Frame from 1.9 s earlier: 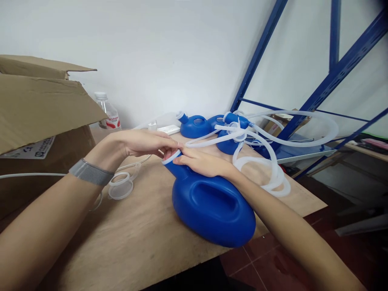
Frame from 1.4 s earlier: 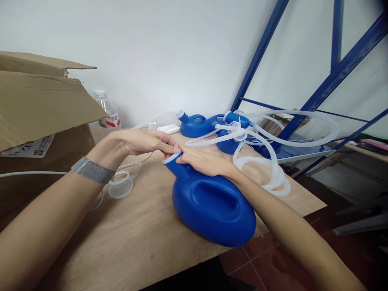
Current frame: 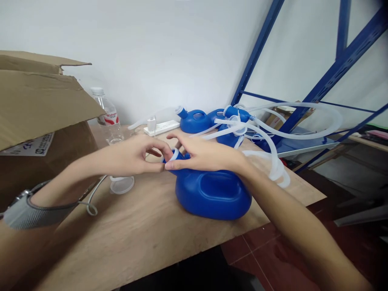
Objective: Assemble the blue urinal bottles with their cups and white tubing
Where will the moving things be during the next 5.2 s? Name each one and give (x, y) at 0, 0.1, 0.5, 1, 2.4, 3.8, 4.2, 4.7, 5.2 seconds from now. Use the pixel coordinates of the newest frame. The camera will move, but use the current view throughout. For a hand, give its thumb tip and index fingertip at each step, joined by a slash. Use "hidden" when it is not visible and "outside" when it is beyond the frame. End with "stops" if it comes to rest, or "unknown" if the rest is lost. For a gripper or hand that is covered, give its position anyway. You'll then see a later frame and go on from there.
white ring insert: (173, 157) (172, 159) (168, 158) (168, 164) (166, 164) stops
left hand: (169, 167)/(169, 168) (170, 168)/(169, 167) (168, 171)/(161, 171) (168, 174)/(159, 173) (155, 173)/(154, 176) (172, 161)/(164, 172) (173, 160)/(161, 172) (173, 158)/(158, 171) (167, 163)/(158, 172)
right hand: (162, 166)/(166, 146) (161, 148)/(164, 144) (163, 165)/(152, 153) (167, 171)/(161, 169) (167, 180)/(159, 164) (164, 171)/(161, 165) (165, 171)/(168, 167) (164, 171)/(162, 167) (161, 170)/(160, 164)

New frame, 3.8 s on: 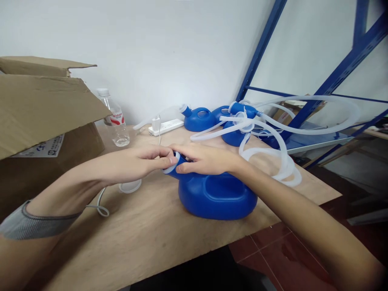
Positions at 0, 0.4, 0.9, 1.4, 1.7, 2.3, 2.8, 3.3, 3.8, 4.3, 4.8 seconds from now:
blue urinal bottle: (215, 189) (215, 189) (215, 189) (215, 189) (202, 182) (164, 167) (159, 172) (155, 183) (155, 185) (149, 193) (136, 190)
white ring insert: (172, 163) (171, 164) (171, 164) (172, 163) (178, 123) (203, 129) (209, 136) (212, 158) (211, 157) (212, 161) (203, 160)
left hand: (179, 160)/(171, 171) (180, 159)/(169, 172) (180, 157)/(165, 170) (174, 163)/(165, 172) (173, 149)/(169, 127) (188, 165)/(176, 151) (176, 156)/(180, 146) (181, 164)/(179, 159) (178, 166)/(181, 159) (177, 168)/(178, 163) (171, 168)/(173, 163)
right hand: (172, 170)/(168, 164) (172, 170)/(174, 166) (171, 170)/(169, 167) (168, 169)/(167, 163) (176, 130)/(182, 134) (197, 121)/(201, 134) (208, 137)/(208, 145) (214, 164)/(214, 163) (211, 161)/(218, 166) (216, 171)/(214, 167) (196, 159)/(203, 164)

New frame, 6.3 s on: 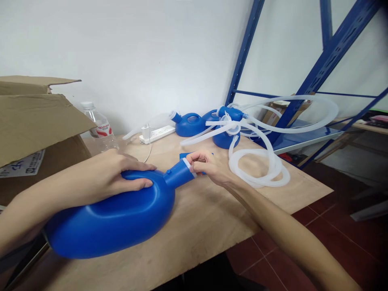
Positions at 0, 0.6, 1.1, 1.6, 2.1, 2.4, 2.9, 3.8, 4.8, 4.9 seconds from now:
blue urinal bottle: (116, 210) (115, 207) (115, 207) (115, 209) (114, 210) (115, 208) (136, 208) (175, 235) (234, 191) (226, 185)
white ring insert: (190, 167) (188, 167) (188, 168) (190, 171) (190, 171) (190, 171) (189, 157) (196, 152) (162, 187) (158, 188)
left hand: (152, 180)/(157, 172) (150, 179)/(156, 171) (150, 180)/(156, 171) (151, 182)/(157, 173) (150, 184)/(157, 173) (153, 183)/(158, 174) (162, 180)/(169, 168) (212, 153)/(203, 158) (172, 177)/(162, 183) (167, 175)/(163, 182)
right hand: (190, 169)/(194, 173) (189, 178)/(187, 173) (190, 180)/(190, 175) (193, 181)/(192, 176) (195, 182)/(193, 178) (195, 182)/(194, 181) (179, 171)/(187, 160) (187, 166)/(180, 164) (177, 202)/(173, 175) (173, 204)/(169, 177)

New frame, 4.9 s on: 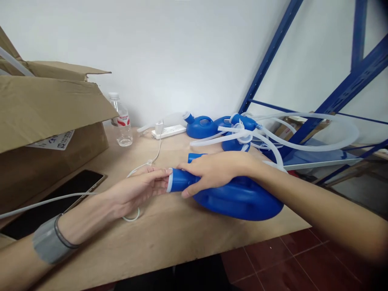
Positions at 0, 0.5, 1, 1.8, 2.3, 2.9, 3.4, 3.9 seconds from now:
blue urinal bottle: (233, 189) (224, 186) (224, 188) (225, 187) (226, 187) (221, 173) (218, 169) (215, 165)
white ring insert: (170, 180) (163, 183) (163, 186) (162, 185) (162, 183) (165, 177) (165, 180) (164, 180)
left hand: (181, 170)/(174, 176) (171, 186)/(166, 187) (172, 185)/(163, 188) (164, 187)/(162, 190) (167, 190)/(164, 184) (169, 188)/(166, 185) (171, 191)/(166, 190) (168, 181)/(168, 185)
right hand: (181, 198)/(178, 173) (173, 191)/(172, 175) (173, 196)/(172, 178) (170, 197)/(171, 179) (170, 194)/(171, 177) (173, 186)/(169, 175) (172, 187)/(167, 178) (168, 190)/(164, 179)

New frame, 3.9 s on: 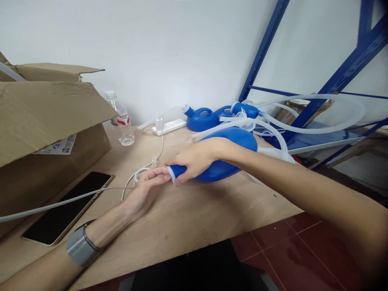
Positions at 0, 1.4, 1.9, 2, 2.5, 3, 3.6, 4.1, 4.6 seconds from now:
blue urinal bottle: (220, 156) (221, 158) (220, 158) (220, 158) (219, 157) (215, 150) (219, 155) (187, 163) (163, 170)
white ring insert: (172, 175) (177, 172) (176, 172) (176, 172) (176, 176) (170, 176) (169, 169) (193, 97) (193, 128)
left hand: (176, 176)/(176, 179) (178, 195)/(178, 178) (177, 197)/(177, 179) (176, 197)/(178, 179) (183, 178)/(178, 180) (177, 182)/(172, 181) (173, 178)/(170, 174) (165, 169)/(157, 143) (178, 172)/(171, 149)
right hand: (176, 185)/(171, 175) (182, 177)/(170, 176) (180, 179)/(170, 179) (180, 178)/(171, 181) (178, 180)/(174, 180) (174, 177)/(173, 176) (172, 170)/(168, 168) (187, 105)/(198, 110) (188, 127)/(189, 137)

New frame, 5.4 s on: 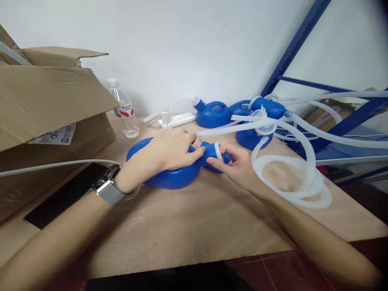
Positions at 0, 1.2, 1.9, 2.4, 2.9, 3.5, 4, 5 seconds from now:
blue urinal bottle: (167, 164) (161, 165) (149, 158) (149, 156) (148, 156) (138, 154) (158, 163) (182, 177)
white ring insert: (218, 152) (207, 151) (193, 137) (193, 136) (195, 137) (203, 129) (203, 127) hidden
left hand: (202, 148)/(188, 150) (202, 155)/(180, 151) (189, 142)/(171, 141) (190, 141)/(169, 141) (190, 142)/(170, 140) (183, 143)/(166, 138) (199, 152)/(179, 145) (171, 193)/(204, 170)
right hand: (206, 156)/(221, 162) (206, 157)/(208, 159) (184, 131)/(193, 136) (185, 131)/(196, 138) (187, 130)/(195, 134) (198, 118)/(215, 122) (195, 127)/(208, 140) (205, 190)/(197, 132)

